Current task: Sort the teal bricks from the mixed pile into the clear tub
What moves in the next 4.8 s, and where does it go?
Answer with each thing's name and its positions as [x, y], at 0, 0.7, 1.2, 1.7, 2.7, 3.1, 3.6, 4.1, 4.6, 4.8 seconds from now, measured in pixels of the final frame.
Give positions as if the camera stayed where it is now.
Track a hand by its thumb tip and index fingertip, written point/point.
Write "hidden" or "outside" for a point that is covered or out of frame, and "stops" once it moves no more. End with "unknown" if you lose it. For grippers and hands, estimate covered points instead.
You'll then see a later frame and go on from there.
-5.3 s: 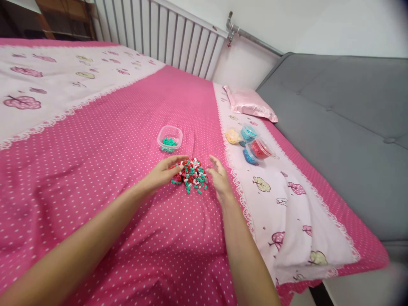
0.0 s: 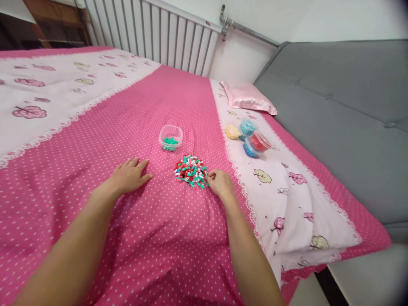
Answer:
handful of small teal bricks: hidden hidden hidden hidden [214, 166] [214, 163] [222, 174] hidden hidden hidden
right hand: [207, 177]/[207, 178] [215, 174]/[213, 175] [216, 174]/[214, 175] [215, 174]/[214, 176] [215, 165]/[214, 166] [215, 164]/[215, 163] [219, 163]/[216, 163] [211, 173]/[208, 171] [206, 174]/[205, 174] [206, 173]/[207, 174]

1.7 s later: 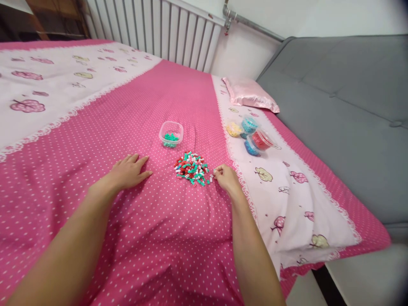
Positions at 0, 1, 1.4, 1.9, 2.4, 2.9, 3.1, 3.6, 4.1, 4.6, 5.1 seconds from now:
handful of small teal bricks: hidden [214, 163] [215, 160] [223, 172] hidden hidden hidden [215, 167] [213, 168] [210, 169] [208, 170]
right hand: [215, 172]/[214, 173] [216, 162]/[215, 163] [215, 161]/[215, 161] [220, 160]/[216, 160] [211, 171]/[208, 168] [206, 172]/[206, 172] [206, 171]/[207, 171] [216, 161]/[218, 159] [212, 165]/[214, 165] [208, 186]/[206, 181] [206, 173]/[208, 169]

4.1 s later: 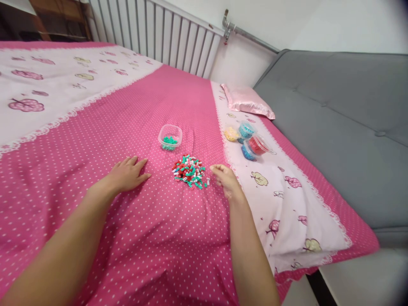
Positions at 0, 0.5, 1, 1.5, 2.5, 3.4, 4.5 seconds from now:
right hand: [210, 168]/[212, 169] [205, 189]/[204, 184] [204, 176]/[206, 173] [215, 166]/[215, 162] [204, 171]/[203, 166] [214, 163]/[216, 162] [203, 171]/[200, 167]

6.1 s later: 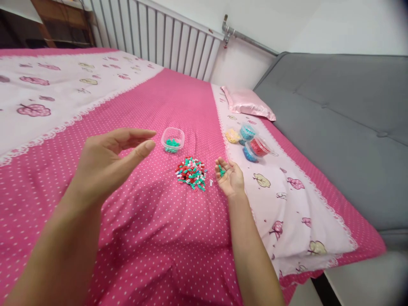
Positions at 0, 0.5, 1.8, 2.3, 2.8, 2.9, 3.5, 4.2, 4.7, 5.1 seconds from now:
right hand: [228, 162]/[222, 159] [207, 173]/[209, 172] [211, 179]/[210, 178] [207, 181]/[204, 179] [208, 180]/[207, 181] [209, 180]/[208, 181] [224, 162]/[223, 163] [223, 164]/[220, 164] [201, 181]/[202, 180] [202, 183]/[201, 182]

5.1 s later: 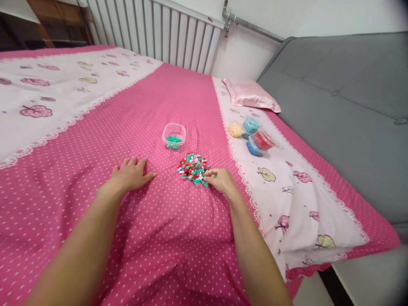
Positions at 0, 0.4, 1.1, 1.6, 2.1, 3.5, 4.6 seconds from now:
right hand: [204, 179]/[203, 177] [205, 169]/[208, 167] [220, 159]/[221, 157] [222, 159]/[220, 158] [208, 175]/[208, 172] [216, 162]/[220, 164] [219, 160]/[220, 162]

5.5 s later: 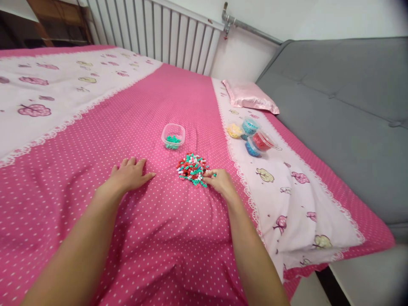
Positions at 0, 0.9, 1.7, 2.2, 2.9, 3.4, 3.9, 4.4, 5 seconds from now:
right hand: [203, 180]/[203, 178] [204, 179]/[202, 178] [205, 174]/[205, 174] [210, 168]/[212, 170] [220, 164]/[220, 164] [205, 171]/[208, 173] [202, 189]/[207, 190] [201, 187]/[207, 188] [212, 164]/[214, 168]

